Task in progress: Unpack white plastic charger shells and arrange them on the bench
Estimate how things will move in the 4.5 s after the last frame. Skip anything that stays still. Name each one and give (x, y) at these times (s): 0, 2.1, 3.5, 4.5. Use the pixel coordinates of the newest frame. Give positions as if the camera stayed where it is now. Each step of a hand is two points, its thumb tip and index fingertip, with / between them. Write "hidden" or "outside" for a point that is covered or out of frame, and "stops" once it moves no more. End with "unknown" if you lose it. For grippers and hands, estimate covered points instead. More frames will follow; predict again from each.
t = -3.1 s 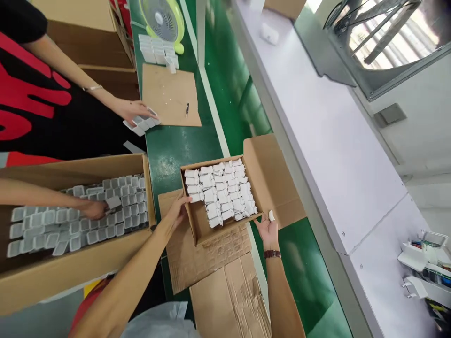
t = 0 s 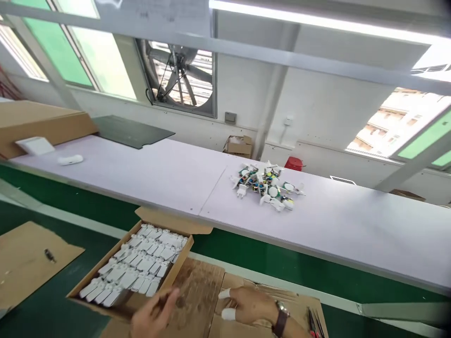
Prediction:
large bunch of charger circuit boards: (264, 192) (276, 210) (280, 329) (280, 329)
red-handled cutters: (314, 325) (314, 325) (313, 334) (330, 332)
left hand: (174, 292)/(173, 298) (282, 232)/(274, 202) outside/(245, 331) (248, 306)/(245, 292)

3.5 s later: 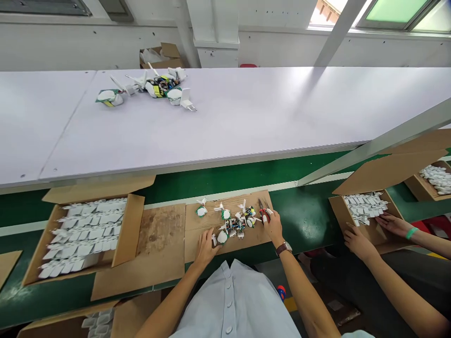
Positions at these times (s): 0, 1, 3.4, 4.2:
small bunch of charger circuit boards: (155, 88) (155, 88) (160, 90) (164, 120)
red-handled cutters: (264, 210) (278, 204) hidden hidden
left hand: (218, 243)/(215, 229) (210, 217)/(208, 210) (155, 116)/(133, 81) (162, 143)/(150, 112)
right hand: (265, 217)/(264, 210) (275, 209)/(280, 207) (160, 87)/(169, 86) (182, 129)/(169, 108)

